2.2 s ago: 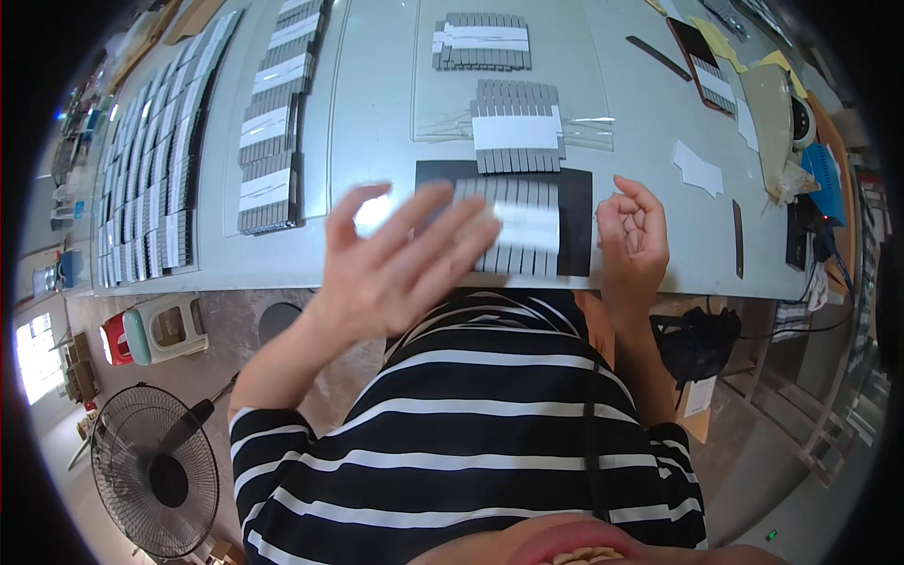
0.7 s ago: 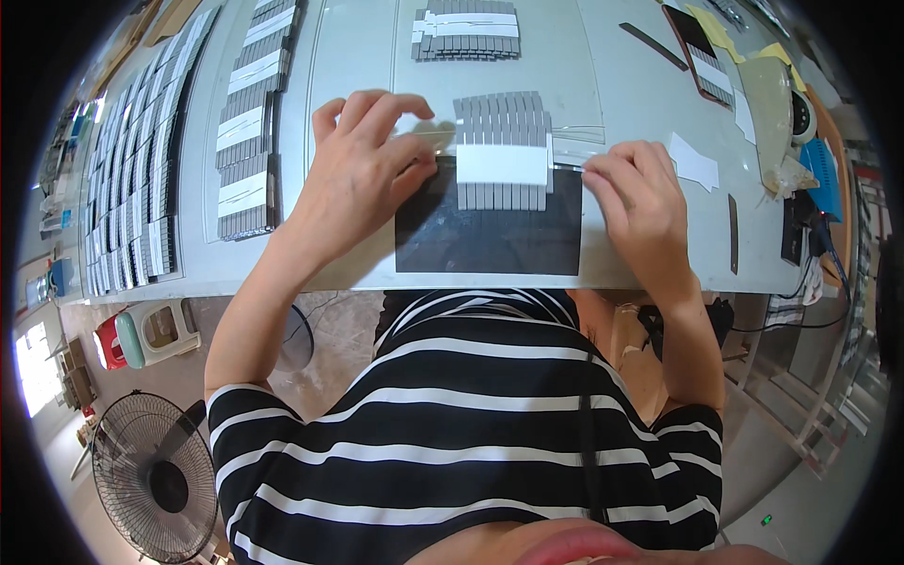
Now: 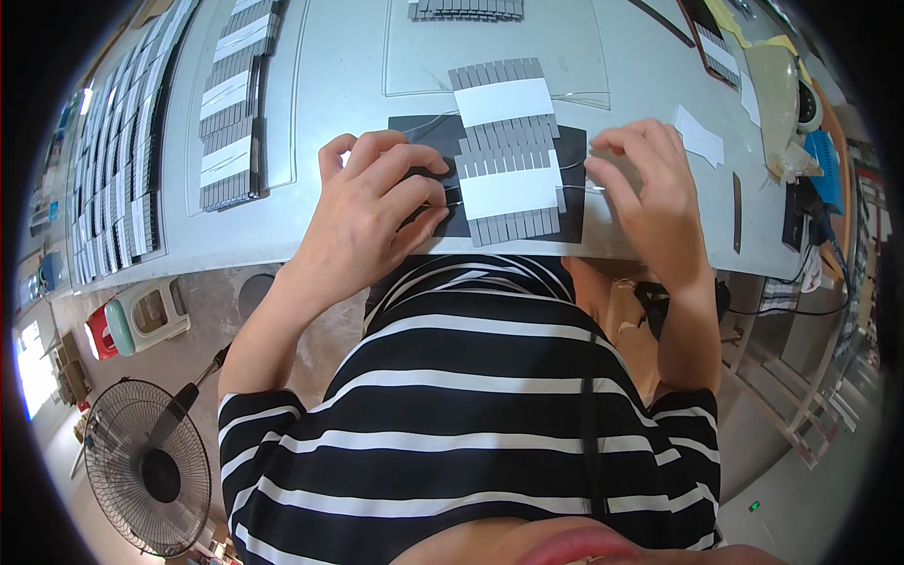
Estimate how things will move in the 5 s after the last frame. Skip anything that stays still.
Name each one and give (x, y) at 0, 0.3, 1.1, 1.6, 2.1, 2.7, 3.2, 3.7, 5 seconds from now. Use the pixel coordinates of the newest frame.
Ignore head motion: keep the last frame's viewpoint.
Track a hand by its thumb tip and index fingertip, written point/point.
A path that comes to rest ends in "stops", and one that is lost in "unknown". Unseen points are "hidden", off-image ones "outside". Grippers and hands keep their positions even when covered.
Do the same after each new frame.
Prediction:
gray slat sheet with white band: (510, 194) (511, 195) (511, 195) (516, 195) (519, 200) (524, 87) (516, 70) (516, 70) (508, 61)
gray slat sheet with white band: (503, 102) (503, 102) (503, 102) (503, 102) (503, 102) (503, 102) (503, 102) (514, 118) (498, 89)
left hand: (432, 211)/(428, 203) (428, 213)/(429, 203) (433, 220)/(431, 210) (435, 211)/(423, 192) (434, 205)/(427, 200) (436, 82)/(422, 76) (435, 65)/(424, 53) (427, 133)/(422, 121) (427, 43)/(419, 39)
right hand: (594, 164)/(605, 151) (584, 161)/(584, 143) (585, 185)/(599, 155) (582, 178)/(586, 170) (595, 177)/(595, 177) (607, 73)/(610, 70) (580, 60)/(584, 52) (608, 84)/(618, 66) (591, 71)/(595, 73)

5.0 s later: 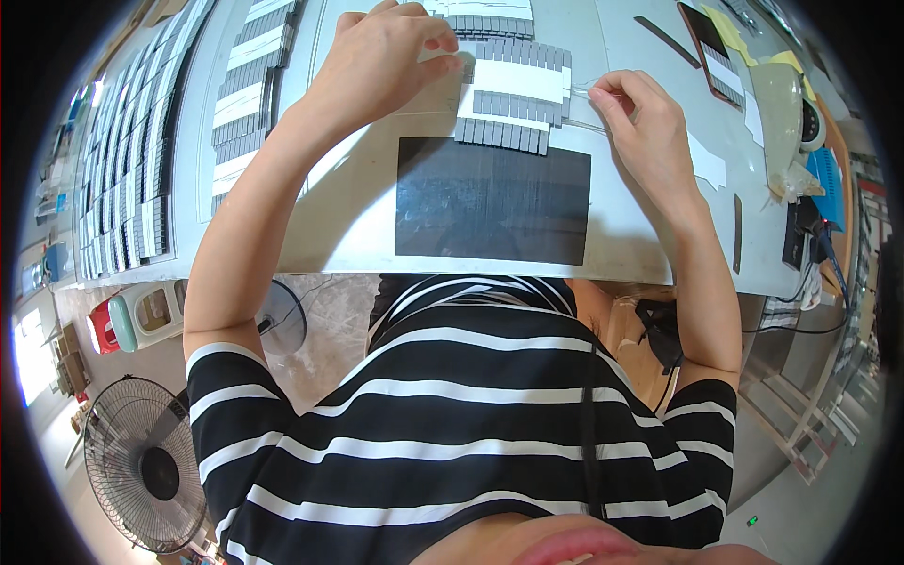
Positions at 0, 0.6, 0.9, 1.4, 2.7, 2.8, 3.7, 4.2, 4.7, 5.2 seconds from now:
gray slat sheet with white band: (518, 81) (525, 75) (536, 124) (518, 216) stops
left hand: (439, 60)/(431, 55) (451, 61)/(445, 51) (444, 113)/(443, 98) (465, 251)/(469, 213) (485, 290)/(505, 231) (484, 293)/(506, 232) (483, 273)/(481, 217) (501, 266)/(504, 217) (459, 258)/(464, 224) (473, 254)/(483, 225)
right hand: (599, 92)/(603, 94) (607, 95)/(608, 96) (633, 143)/(638, 140) (595, 226)/(598, 208) (529, 289)/(542, 224) (520, 291)/(529, 225) (512, 290)/(518, 229) stops

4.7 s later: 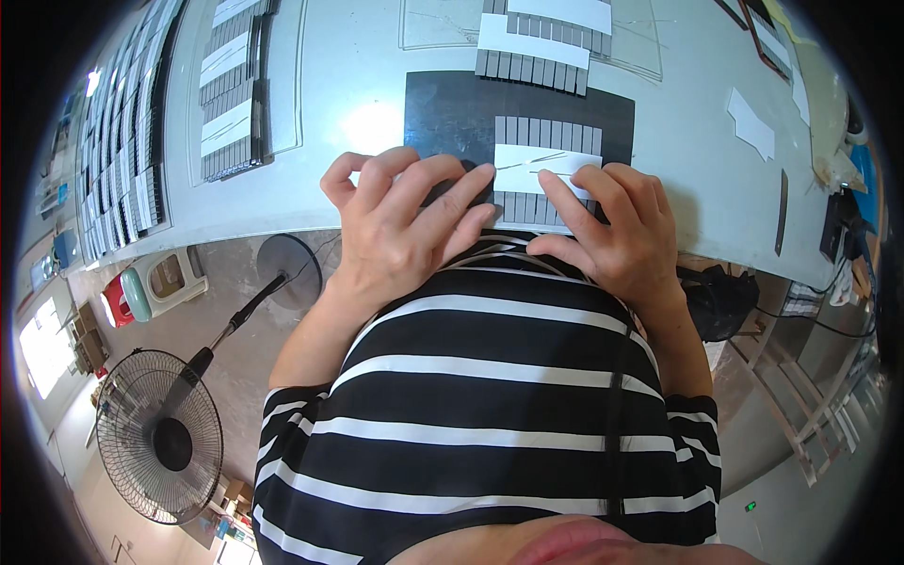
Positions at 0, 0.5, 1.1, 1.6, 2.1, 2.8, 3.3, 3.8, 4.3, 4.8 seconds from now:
left hand: (478, 210)/(482, 172) (493, 206)/(505, 174) (517, 206)/(534, 173) (511, 208)/(530, 178) (500, 220)/(510, 164) (491, 204)/(508, 154) (514, 209)/(526, 159) (526, 214)/(543, 161) stops

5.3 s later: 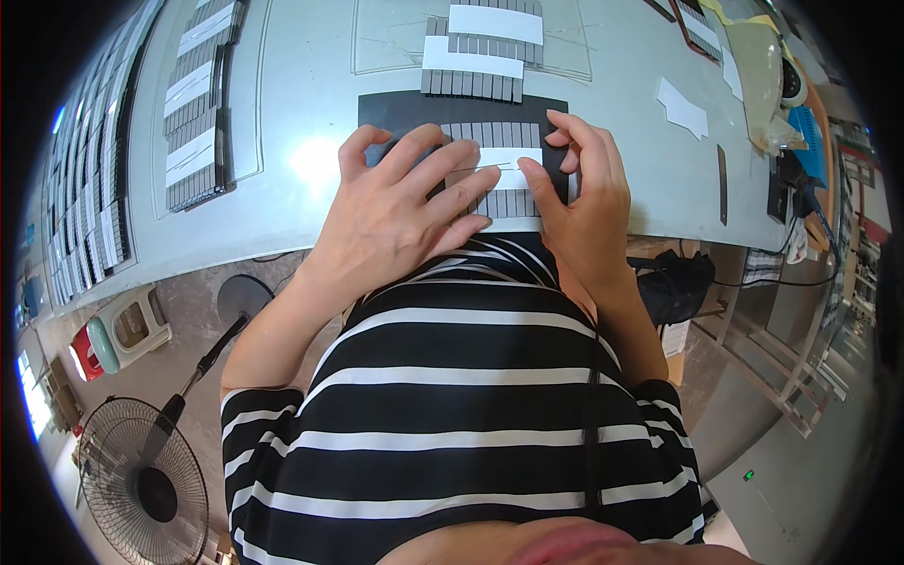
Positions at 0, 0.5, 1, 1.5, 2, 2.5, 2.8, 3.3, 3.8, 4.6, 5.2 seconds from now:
gray slat sheet with white band: (492, 168) (493, 171) (480, 199) outside outside outside outside outside hidden hidden hidden
gray slat sheet with white band: (496, 24) (496, 24) (496, 24) (496, 24) (496, 24) (496, 24) (495, 27) (496, 169) (491, 178) stops
left hand: (474, 220)/(494, 174) (471, 219)/(492, 177) (438, 235)/(483, 199) outside outside (405, 22)/(405, 7) (395, 24)/(401, 7) (396, 173)/(415, 158) (452, 251)/(463, 189) (457, 243)/(461, 188) (459, 245)/(471, 188)
right hand: (529, 163)/(550, 116) (522, 166)/(542, 118) (587, 150)/(591, 119) (582, 162)/(584, 131) (572, 161)/(571, 140) (567, 37)/(573, 13) (571, 30)/(564, 6) (569, 172)/(567, 133) (538, 181)/(535, 135) (523, 246)/(543, 184) (500, 258)/(507, 189)

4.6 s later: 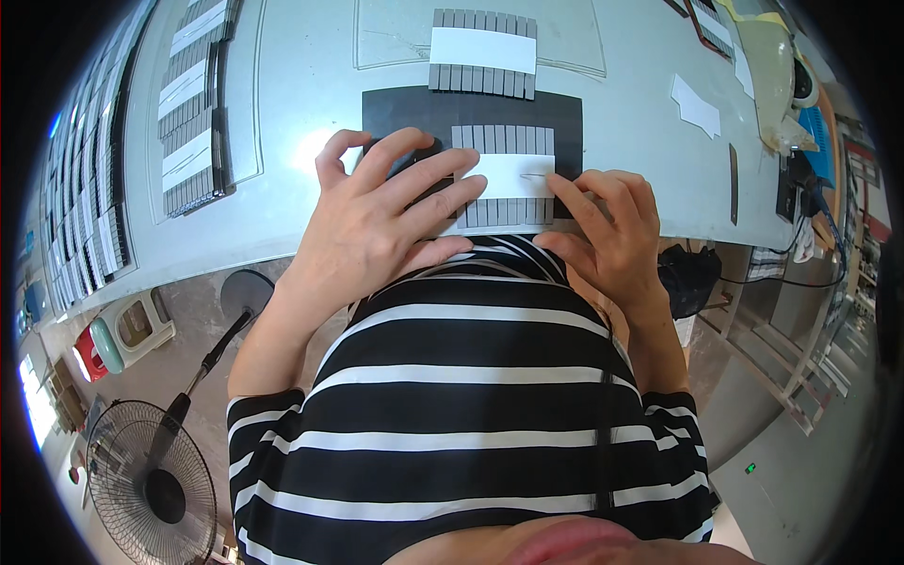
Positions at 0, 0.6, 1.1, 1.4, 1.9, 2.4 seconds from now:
left hand: (466, 242)/(470, 186) (468, 244)/(480, 185) (429, 235)/(421, 191) (453, 228)/(444, 176) (473, 219)/(473, 173) (486, 214)/(489, 171)
right hand: (533, 244)/(554, 181) (510, 256)/(517, 187) (505, 253)/(513, 185) stops

